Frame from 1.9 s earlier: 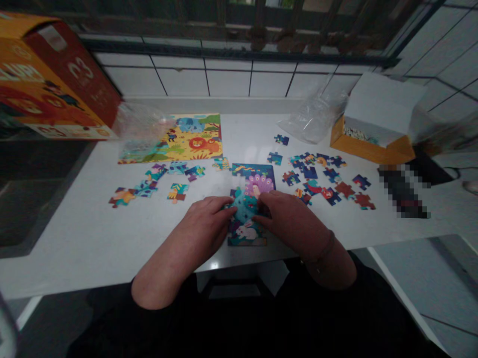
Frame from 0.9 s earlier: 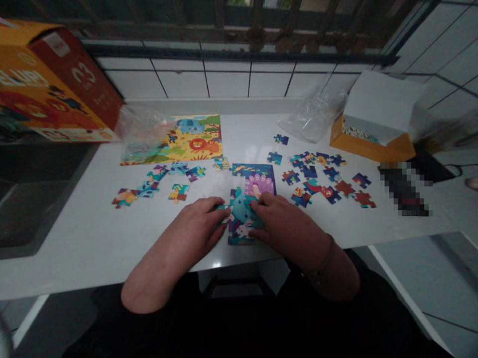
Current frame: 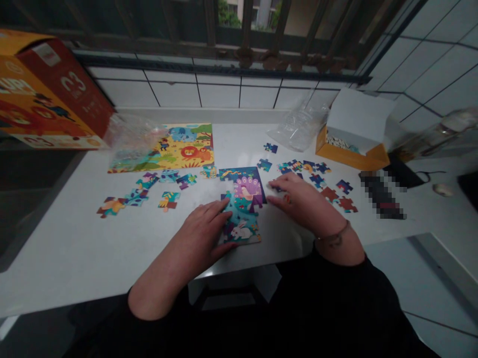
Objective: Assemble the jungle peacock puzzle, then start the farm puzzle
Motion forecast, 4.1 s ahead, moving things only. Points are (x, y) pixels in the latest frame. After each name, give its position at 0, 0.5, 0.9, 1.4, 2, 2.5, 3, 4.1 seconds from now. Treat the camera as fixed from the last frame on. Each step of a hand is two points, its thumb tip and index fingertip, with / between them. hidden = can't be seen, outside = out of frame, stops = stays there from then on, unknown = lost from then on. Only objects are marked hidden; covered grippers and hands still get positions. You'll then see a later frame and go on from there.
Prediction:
purple and green puzzle piece: (187, 180) (187, 180) (187, 180) (187, 180) (189, 183) (190, 185) (190, 194) (256, 202)
left hand: (230, 243)/(234, 216) (232, 232)/(235, 208) (242, 212)/(235, 214) (236, 213)/(236, 209) (197, 193)/(198, 182) (197, 192)/(188, 178) (190, 199)/(192, 190) (236, 227)/(239, 217)
right hand: (270, 197)/(267, 190) (333, 183)/(327, 185) (356, 185)/(346, 185) (356, 189)/(354, 185) (339, 192)/(347, 187) (329, 176)/(335, 171) (282, 179)/(278, 173) (262, 207)/(262, 205)

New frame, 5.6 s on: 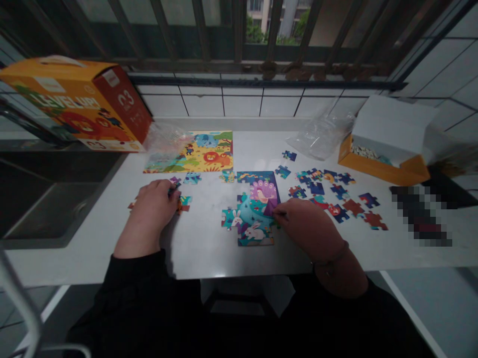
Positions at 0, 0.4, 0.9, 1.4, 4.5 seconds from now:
teal, pink and purple puzzle piece: (174, 185) (177, 187) (214, 203) (223, 208) (202, 203)
left hand: (176, 192)/(176, 191) (175, 193)/(173, 180) (210, 199)/(207, 196) (217, 203)/(218, 202) (174, 196)/(160, 196)
right hand: (278, 214)/(278, 220) (278, 213)/(278, 220) (279, 211)/(278, 217) (281, 209)/(281, 218) (381, 212)/(369, 202)

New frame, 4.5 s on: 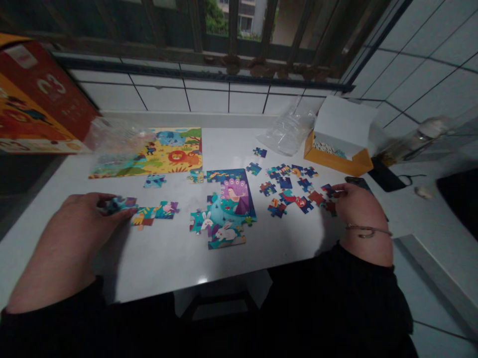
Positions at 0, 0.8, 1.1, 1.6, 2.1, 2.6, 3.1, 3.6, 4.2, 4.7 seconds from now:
dark blue edge puzzle piece: (260, 152) (260, 152) (260, 152) (260, 153) (260, 163) (255, 191) (246, 193) (239, 196) (253, 188) (293, 187)
right hand: (338, 202)/(330, 193) (274, 181)/(270, 180) (268, 169)/(266, 167) (260, 157)/(262, 147) (261, 153)/(261, 156) (257, 186)/(255, 187) (251, 190)/(251, 192) (245, 200)/(243, 188) (256, 184)/(262, 188) (293, 192)/(301, 178)

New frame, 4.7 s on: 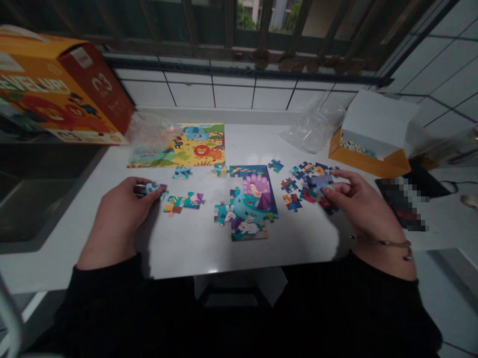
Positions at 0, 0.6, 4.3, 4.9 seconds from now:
light blue leaf-patterned puzzle piece: (153, 189) (156, 189) (192, 188) (192, 188)
dark blue edge puzzle piece: (320, 184) hidden (340, 223) (340, 223)
reddish-brown puzzle piece: hidden hidden (307, 215) (294, 230)
left hand: (163, 187)/(149, 188) (153, 187)/(146, 186) unknown

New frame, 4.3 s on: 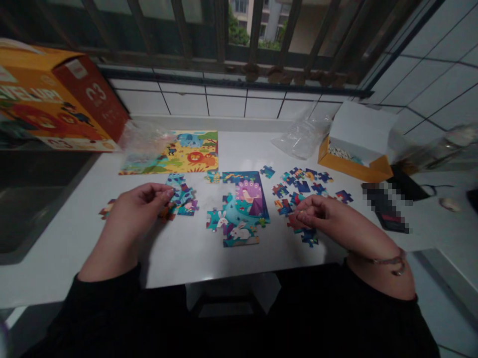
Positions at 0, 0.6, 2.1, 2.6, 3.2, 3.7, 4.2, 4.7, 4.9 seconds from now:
reddish-brown puzzle piece: (298, 220) (286, 235) (300, 230) hidden hidden hidden hidden hidden hidden
teal and yellow corner puzzle piece: (213, 176) (213, 176) (207, 194) (238, 210) (271, 224) (267, 232) stops
right hand: (295, 215)/(297, 217) (286, 233)/(293, 234) (303, 230)/(296, 225) (256, 231)/(243, 213) (274, 231)/(264, 224) (272, 241)/(261, 235) stops

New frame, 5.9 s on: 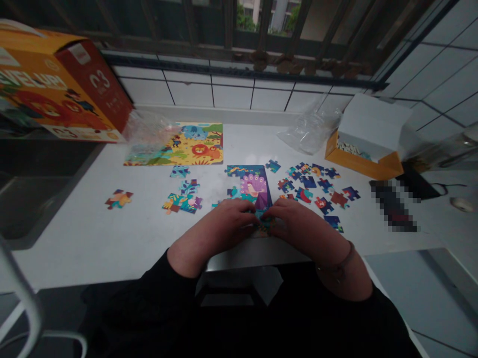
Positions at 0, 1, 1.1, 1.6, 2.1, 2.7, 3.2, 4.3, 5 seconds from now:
blue and teal patterned puzzle piece: (294, 173) (294, 173) (294, 173) (294, 171) (278, 165) (235, 174) (234, 177) (235, 180) (238, 182)
left hand: (251, 225)/(257, 225) (238, 215)/(236, 211) (240, 216)/(237, 210) (243, 220)/(241, 211) (241, 221)/(240, 212) (242, 221)/(240, 211) (242, 222)/(241, 211) (242, 220)/(241, 201) (242, 220)/(241, 201)
right hand: (271, 227)/(264, 222) (270, 224)/(261, 222) (275, 218)/(267, 213) (293, 175)/(299, 176) (282, 169)/(286, 167) (237, 177)/(232, 175) (238, 177)/(229, 174) (242, 179)/(234, 178) (243, 185)/(237, 181)

